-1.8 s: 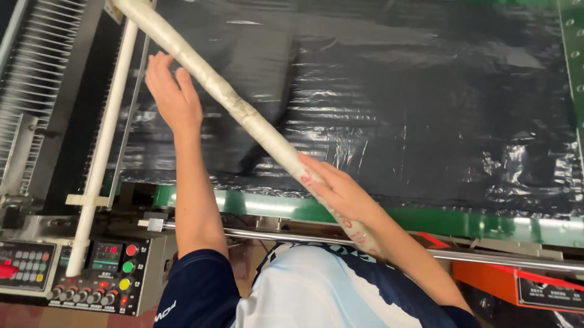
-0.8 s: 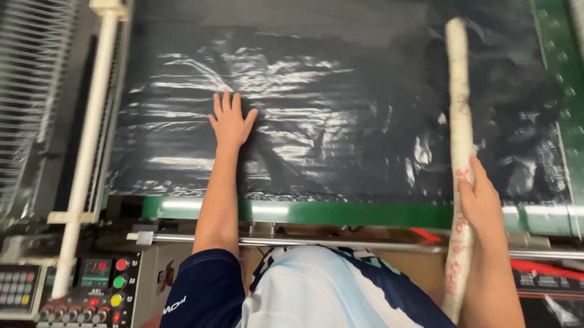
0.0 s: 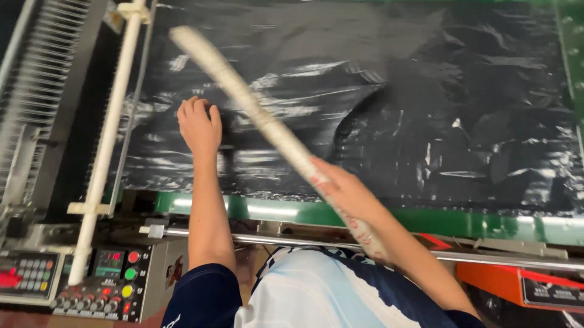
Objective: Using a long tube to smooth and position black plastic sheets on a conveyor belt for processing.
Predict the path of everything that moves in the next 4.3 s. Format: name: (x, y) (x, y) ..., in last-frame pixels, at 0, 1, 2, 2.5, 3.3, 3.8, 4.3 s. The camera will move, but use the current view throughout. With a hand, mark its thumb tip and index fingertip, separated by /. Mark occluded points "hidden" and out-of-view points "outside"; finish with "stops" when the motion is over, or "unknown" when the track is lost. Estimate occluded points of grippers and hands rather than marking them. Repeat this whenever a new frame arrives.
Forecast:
long white wrapped tube: (287, 146) (442, 136) (470, 213) (532, 160) (254, 137) (384, 134) (399, 135)
black plastic sheet: (260, 100) (339, 100) hidden hidden hidden hidden hidden
black plastic sheet: hidden hidden (336, 104) (353, 103) (356, 97) (356, 97) (365, 98)
left hand: (214, 109)/(206, 107) (256, 95)/(242, 82) (260, 101)/(243, 83) (280, 105)/(263, 88) (192, 104)/(182, 86) (238, 116)/(235, 105) (257, 123)/(257, 111)
right hand: (322, 186)/(312, 158) (439, 172)/(454, 148) (475, 194)/(477, 180) (519, 194)/(535, 175) (311, 190)/(295, 165) (387, 181)/(396, 151) (404, 180)/(415, 154)

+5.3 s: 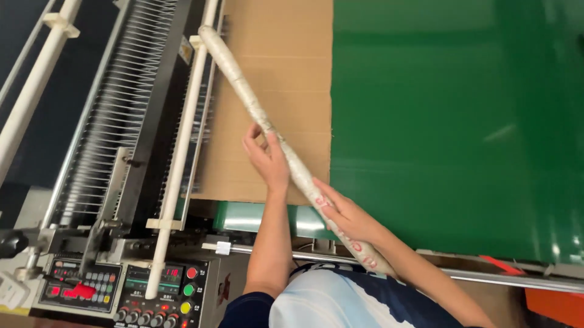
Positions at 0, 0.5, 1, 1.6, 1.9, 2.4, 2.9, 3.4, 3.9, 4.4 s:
long white wrapped tube: (288, 157) (420, 163) outside (554, 168) (404, 156) (307, 185) (407, 158) outside (376, 142) (253, 205)
black plastic sheet: hidden (347, 119) (378, 135) (404, 124) (412, 123) (412, 123) (412, 123) hidden hidden hidden
black plastic sheet: hidden hidden hidden hidden hidden hidden (326, 110) (389, 130) (430, 126) (430, 126)
left hand: (272, 133)/(257, 125) (321, 145)/(310, 133) (367, 192)/(361, 163) (422, 211)/(420, 196) (353, 155)/(343, 137) (274, 162)/(260, 154) (304, 136)/(304, 140) (412, 194)/(405, 163) (389, 157)/(389, 138) (272, 121)/(270, 134)
right hand: (326, 205)/(314, 181) (435, 186)/(433, 166) outside (559, 208)/(567, 180) (445, 211)/(434, 185) (372, 235)/(352, 210) (436, 210)/(430, 183) outside (515, 271)/(522, 257) outside

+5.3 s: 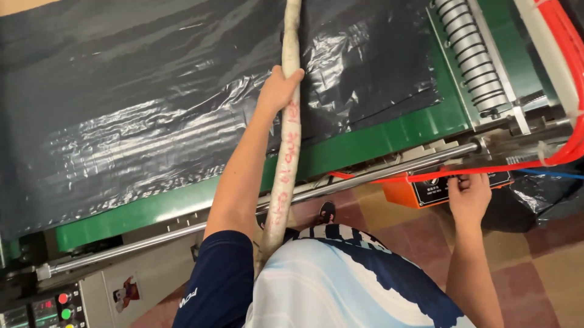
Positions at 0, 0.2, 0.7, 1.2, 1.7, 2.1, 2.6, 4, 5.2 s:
long white wrapped tube: (291, 109) (248, 109) (7, 187) (224, 104) (347, 102) (99, 166) (125, 135) (81, 160) (190, 127)
black plastic sheet: (210, 96) (196, 89) (196, 89) hidden hidden hidden hidden hidden hidden
black plastic sheet: hidden hidden (22, 134) (22, 134) (169, 87) (155, 94) (155, 94) hidden hidden
black plastic sheet: hidden hidden hidden hidden hidden hidden (68, 104) (157, 80) hidden
left hand: (300, 71)/(288, 79) (250, 65)/(244, 69) outside (158, 85)/(166, 86) (160, 127)/(139, 118) (27, 144)/(41, 140) (36, 104)/(42, 106) outside (74, 132)/(57, 120)
right hand: (457, 178)/(460, 184) (464, 177)/(476, 173) (333, 176)/(327, 175) (259, 155)/(258, 110) (351, 152)/(370, 124) (187, 207)/(192, 165) (189, 184)/(172, 157) (175, 198)/(158, 169) (247, 169)/(233, 134)

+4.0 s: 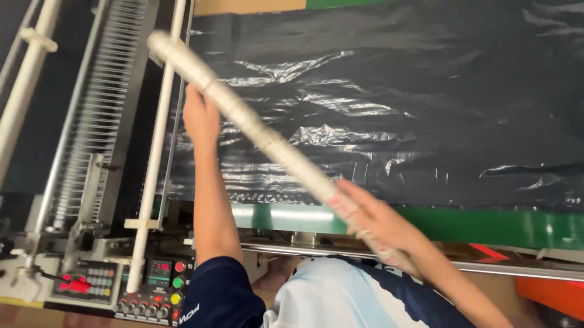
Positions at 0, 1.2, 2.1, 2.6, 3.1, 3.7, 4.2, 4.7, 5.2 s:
long white wrapped tube: (281, 152) (382, 152) (452, 175) (581, 176) (398, 133) (410, 165) (576, 197) (440, 147) (300, 165)
black plastic sheet: hidden hidden hidden hidden hidden (333, 113) (367, 116) (375, 114) (375, 114)
left hand: (206, 93)/(199, 82) (257, 122)/(248, 107) (279, 99)/(267, 88) (308, 101)/(294, 86) (227, 98)/(215, 83) (256, 105)/(249, 98) (315, 113)/(298, 95) (259, 110)/(252, 96) (230, 116)/(225, 108)
right hand: (353, 215)/(341, 181) (434, 213)/(425, 173) (461, 195)/(464, 167) (575, 204)/outside (427, 195)/(425, 160) (423, 198)/(421, 171) outside (463, 200)/(470, 166) (358, 221)/(343, 195)

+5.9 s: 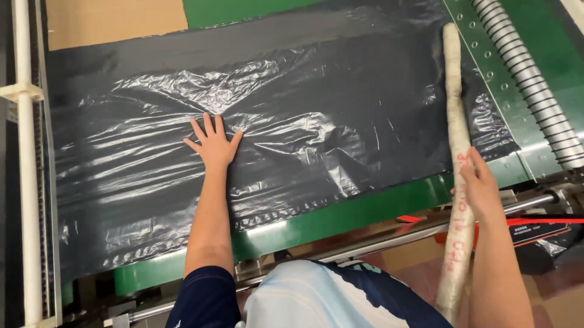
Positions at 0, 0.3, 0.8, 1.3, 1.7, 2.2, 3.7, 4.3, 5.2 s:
long white wrapped tube: (462, 159) (429, 129) (183, 217) (371, 147) (453, 156) (380, 134) (241, 184) (251, 180) (353, 179)
black plastic sheet: (274, 128) (275, 119) (293, 122) hidden hidden hidden hidden hidden hidden
black plastic sheet: hidden hidden (83, 150) (273, 122) (269, 130) (352, 119) (352, 119) (352, 119) hidden
left hand: (241, 131)/(217, 115) (226, 130)/(206, 116) (107, 171)/(91, 163) (186, 135)/(164, 125) (226, 126)/(200, 113) (165, 145)/(150, 131) (156, 183)/(149, 173) (138, 188)/(136, 176) (194, 150)/(175, 142)
right hand: (465, 166)/(472, 148) (434, 165)/(444, 140) (287, 246)/(263, 227) (386, 173)/(386, 151) (458, 161)/(463, 146) (404, 186)/(401, 158) (306, 238)/(289, 216) (311, 227)/(298, 204) (350, 171)/(348, 152)

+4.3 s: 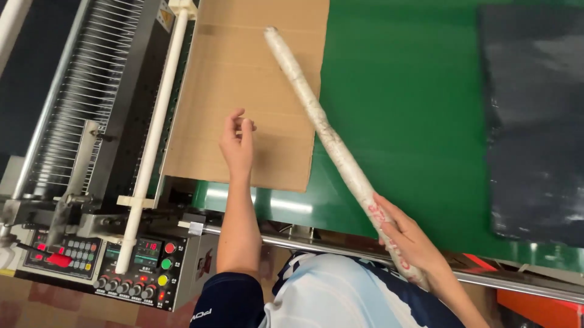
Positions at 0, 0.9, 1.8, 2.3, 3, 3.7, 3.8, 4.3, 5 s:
long white wrapped tube: (339, 155) (441, 195) (551, 198) (357, 156) (260, 181) (579, 227) outside (448, 148) (386, 158)
black plastic sheet: hidden (337, 107) (387, 117) (428, 148) (428, 148) hidden hidden hidden hidden
black plastic sheet: hidden hidden hidden hidden (219, 90) (405, 124) (389, 120) (420, 121) (420, 121)
left hand: (245, 123)/(245, 112) (295, 107)/(282, 95) (433, 218)/(434, 190) (311, 142)/(294, 121) (209, 137)/(187, 127) (324, 108)/(304, 90) (326, 108)/(305, 89) (276, 99)/(259, 83) (263, 88)/(248, 84)
right hand: (383, 223)/(375, 196) (443, 186)/(447, 166) (546, 230)/(561, 209) (414, 225)/(399, 196) (332, 228)/(309, 207) outside outside (462, 209)/(464, 180) (407, 204)/(401, 177)

